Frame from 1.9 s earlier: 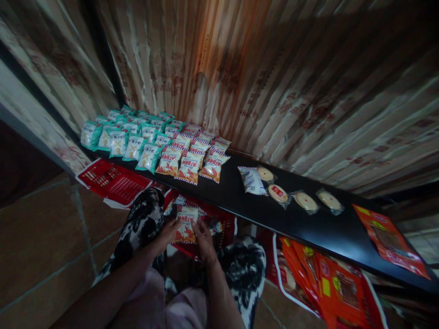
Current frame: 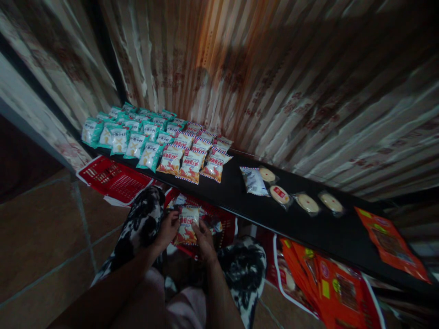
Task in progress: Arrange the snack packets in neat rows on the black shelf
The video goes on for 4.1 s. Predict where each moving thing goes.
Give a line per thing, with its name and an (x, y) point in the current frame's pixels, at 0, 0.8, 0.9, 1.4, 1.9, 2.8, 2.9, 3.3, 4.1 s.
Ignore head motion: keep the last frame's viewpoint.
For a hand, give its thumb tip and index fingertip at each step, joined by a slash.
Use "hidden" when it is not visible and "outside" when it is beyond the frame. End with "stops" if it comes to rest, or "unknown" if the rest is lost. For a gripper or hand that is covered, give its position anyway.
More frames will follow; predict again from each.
left hand: (181, 219)/(179, 215) (179, 217)/(182, 217) (182, 216)/(184, 217) (186, 217)/(188, 220) (185, 218)/(187, 217) (185, 221)/(188, 217) (185, 221)/(188, 217) (185, 219)/(187, 215) (190, 228)/(192, 219)

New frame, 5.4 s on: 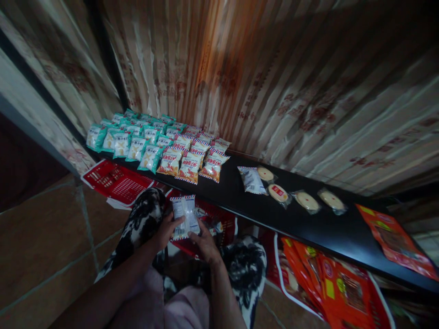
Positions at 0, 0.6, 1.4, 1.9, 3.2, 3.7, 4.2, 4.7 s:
white and orange snack packet: (185, 218) (186, 217) (191, 221) (194, 220) (194, 219) (199, 210) (211, 185) (218, 176)
left hand: (185, 218)/(184, 212) (187, 218)/(186, 211) (192, 224)/(187, 216) (189, 223)/(187, 218) (185, 220)/(184, 215) (193, 209)/(193, 209) (204, 188)/(203, 185) (208, 181)/(206, 172)
right hand: (189, 232)/(190, 216) (192, 226)/(192, 216) (196, 227)/(196, 221) (197, 223)/(195, 218) unknown

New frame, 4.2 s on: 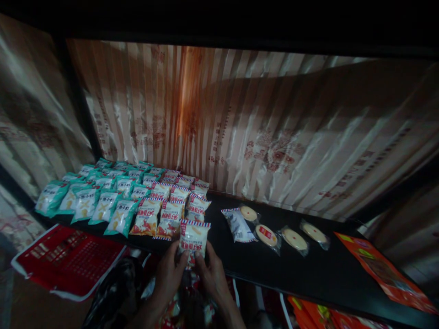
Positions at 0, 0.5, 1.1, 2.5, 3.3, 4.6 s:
white and orange snack packet: (193, 244) (200, 228) (197, 224) stops
left hand: (186, 252)/(184, 245) (189, 238)/(187, 224) (186, 239)/(188, 226) (191, 233)/(191, 217) stops
right hand: (198, 251)/(199, 237) (204, 234)/(204, 228) (202, 229)/(203, 223) (199, 221)/(204, 210) (202, 215)/(209, 203) (204, 209)/(206, 201)

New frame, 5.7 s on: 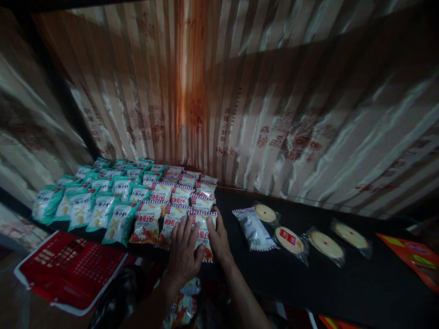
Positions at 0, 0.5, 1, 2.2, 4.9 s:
left hand: (200, 244)/(200, 224) (200, 245)/(198, 225) (198, 245)/(195, 224) (191, 285)/(195, 260) (170, 315)/(173, 289)
right hand: (210, 219)/(215, 207) (209, 228)/(218, 214) (208, 248)/(220, 231) (207, 257)/(215, 239) unknown

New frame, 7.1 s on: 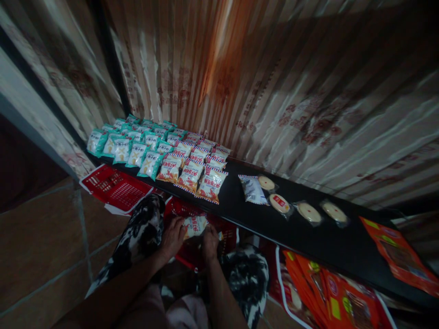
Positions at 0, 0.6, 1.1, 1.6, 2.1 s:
white and orange snack packet: (194, 226) (191, 234) (192, 237) (187, 228) (187, 227)
left hand: (183, 227)/(186, 221) (186, 232)/(185, 230) (189, 234)/(188, 241) (184, 226)/(182, 233) (185, 226)/(184, 233)

